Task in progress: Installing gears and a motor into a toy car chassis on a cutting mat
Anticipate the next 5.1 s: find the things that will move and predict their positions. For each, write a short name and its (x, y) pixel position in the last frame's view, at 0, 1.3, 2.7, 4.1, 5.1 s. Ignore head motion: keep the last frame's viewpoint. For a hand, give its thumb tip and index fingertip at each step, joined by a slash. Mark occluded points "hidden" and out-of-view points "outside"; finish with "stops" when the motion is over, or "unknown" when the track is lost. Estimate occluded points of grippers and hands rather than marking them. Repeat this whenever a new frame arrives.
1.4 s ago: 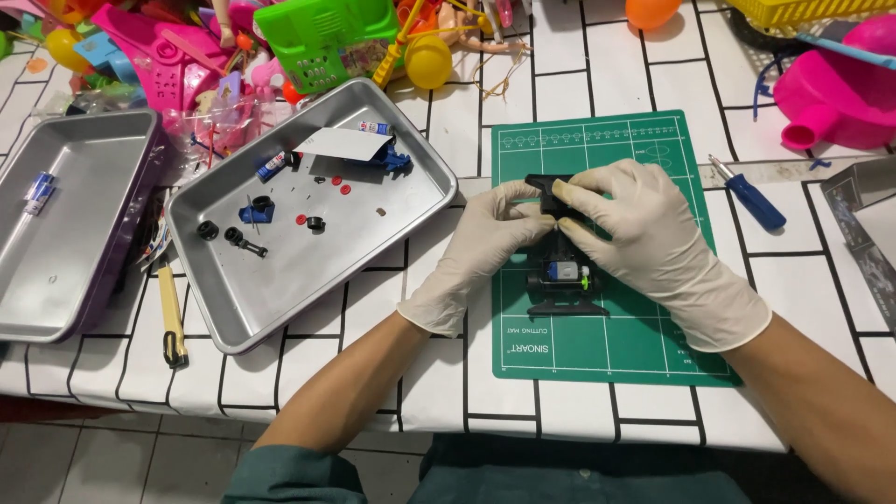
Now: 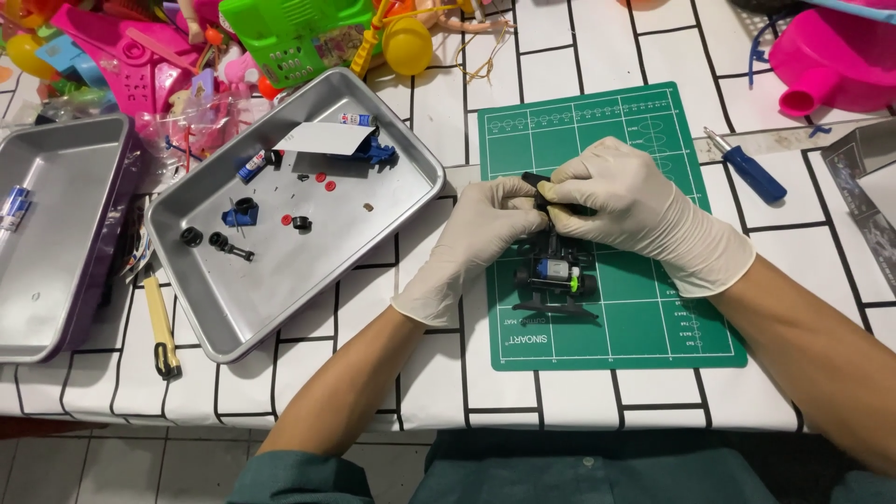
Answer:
left hand: (542, 229)/(547, 208) (546, 232)/(547, 217) (552, 224)/(550, 196) (533, 214)/(517, 164) (551, 199)/(553, 162)
right hand: (550, 200)/(554, 200) (546, 214)/(534, 205) (629, 217)/(588, 197) (614, 234)/(605, 231) (611, 203)/(593, 197)

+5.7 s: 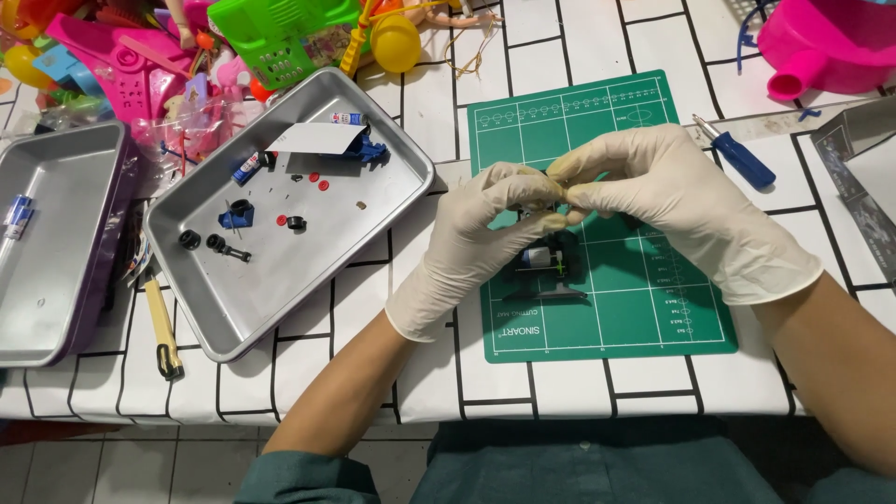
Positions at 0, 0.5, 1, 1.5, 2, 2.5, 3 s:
left hand: (569, 224)/(558, 192) (534, 190)/(535, 173) (527, 186)/(523, 175) (528, 186)/(526, 172) (499, 196)/(509, 171) (515, 227)/(519, 188) (512, 229)/(524, 197)
right hand: (567, 196)/(550, 175) (552, 189)/(549, 167) (548, 184)/(548, 179) (543, 175)/(537, 174) (538, 186)/(526, 186) (535, 194)/(530, 195) (547, 188)/(538, 186)

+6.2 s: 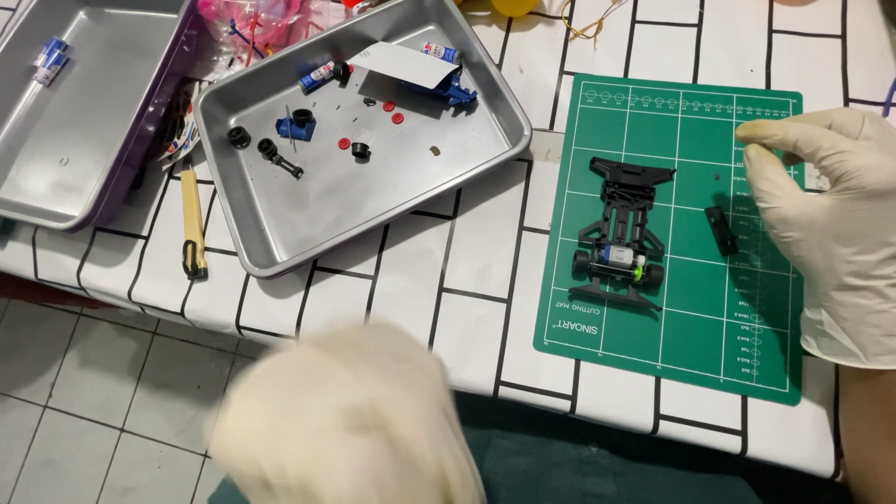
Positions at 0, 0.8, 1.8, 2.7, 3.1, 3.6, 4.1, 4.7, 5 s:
right hand: (753, 141)/(745, 124) (762, 147)/(755, 128) (683, 210)/(688, 185) (664, 196)/(663, 186) (640, 183)/(649, 186) (641, 181)/(651, 186) (632, 184)/(642, 182) (627, 186)/(640, 184) (633, 182)/(652, 190)

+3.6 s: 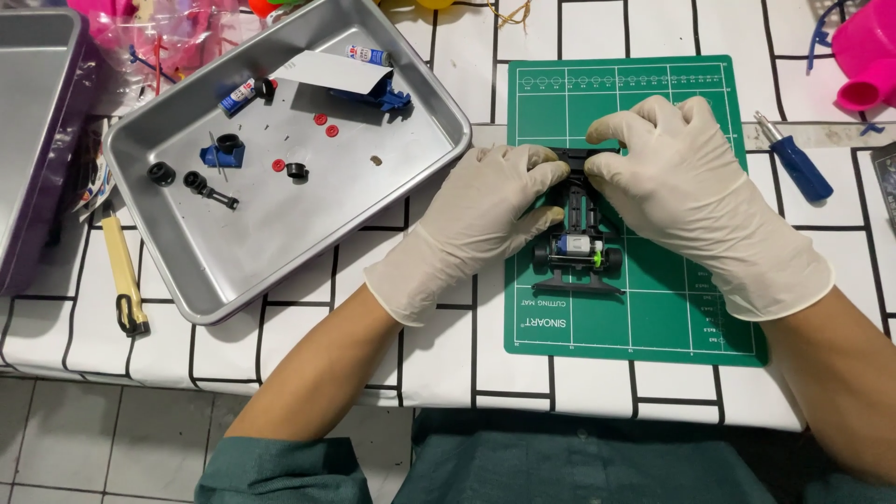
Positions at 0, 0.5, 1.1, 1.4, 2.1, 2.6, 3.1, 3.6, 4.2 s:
left hand: (558, 210)/(565, 167) (559, 213)/(568, 167) (557, 214)/(564, 168) (558, 215)/(565, 163) (547, 182)/(564, 132) (547, 183)/(566, 142) (557, 173)/(563, 154) stops
right hand: (590, 159)/(601, 163) (582, 164)/(591, 161) (577, 166)/(590, 162) (583, 162)/(602, 167) (579, 163)/(590, 166) (580, 163)/(584, 165) (578, 186)/(586, 162) (583, 180)/(584, 160) (586, 179)/(583, 162)

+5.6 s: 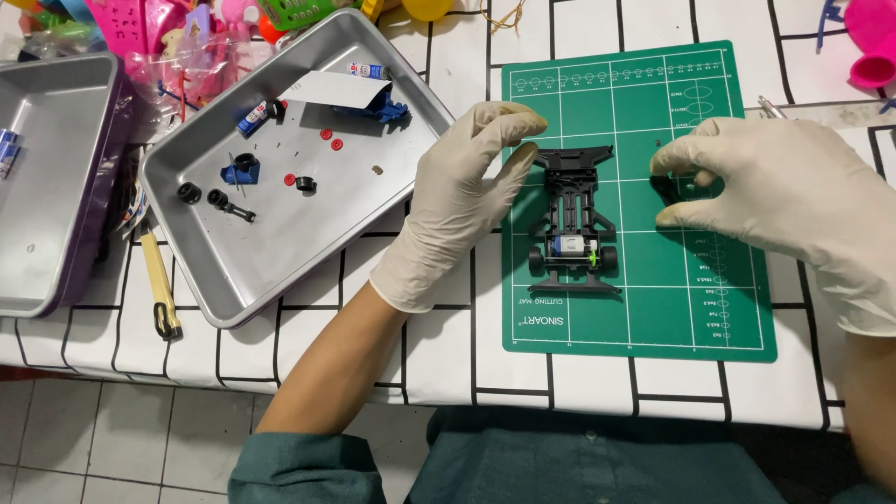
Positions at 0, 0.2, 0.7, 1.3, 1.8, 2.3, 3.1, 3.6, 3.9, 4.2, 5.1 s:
small black plastic gear cover: (665, 189) (665, 189) (663, 191) (620, 186) (586, 163) (572, 159) (579, 161) (579, 161) (582, 164) (580, 165) (573, 166)
left hand: (528, 146)/(542, 126) (525, 142)/(536, 127) (531, 154)/(540, 138) (582, 205)/(607, 168) (569, 173)/(571, 146) (553, 166)/(551, 143) (545, 156)/(551, 151) (552, 158)/(556, 145) (551, 162)/(559, 151) (558, 154)/(562, 147) (546, 172)/(553, 158)
right hand: (662, 226)/(660, 167) (662, 237)/(669, 182) (683, 217)/(664, 180) (640, 194)/(613, 170) (616, 180)/(601, 152) (595, 175)/(592, 157) (608, 164)/(603, 145) (613, 167)/(595, 153) (609, 171)/(596, 154) (606, 174)/(588, 160) (594, 174)/(587, 169)

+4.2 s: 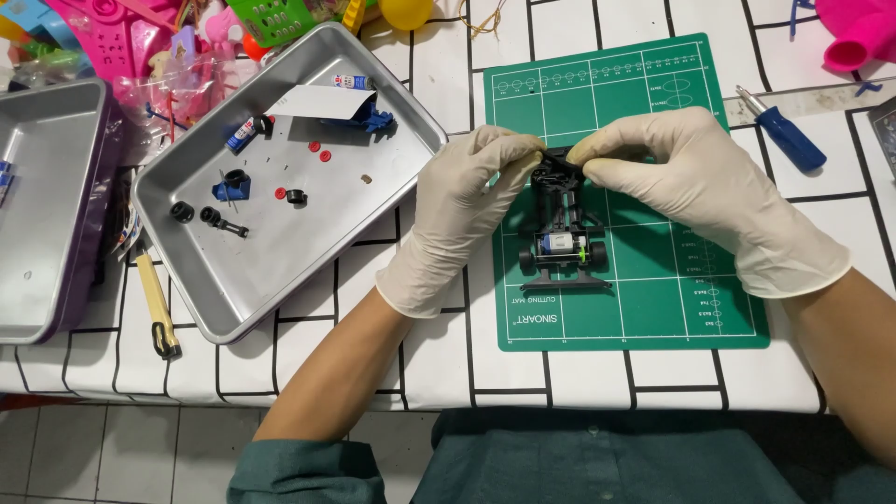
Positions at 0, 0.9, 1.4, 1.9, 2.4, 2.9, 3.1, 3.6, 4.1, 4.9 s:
left hand: (537, 154)/(540, 148) (529, 173)/(535, 158) (532, 178)/(537, 162) (533, 179)/(536, 160) (533, 179)/(537, 161) (534, 176)/(537, 159) (533, 177)/(537, 159) (536, 182)/(533, 165) (535, 177)/(533, 166) (533, 177)/(531, 178)

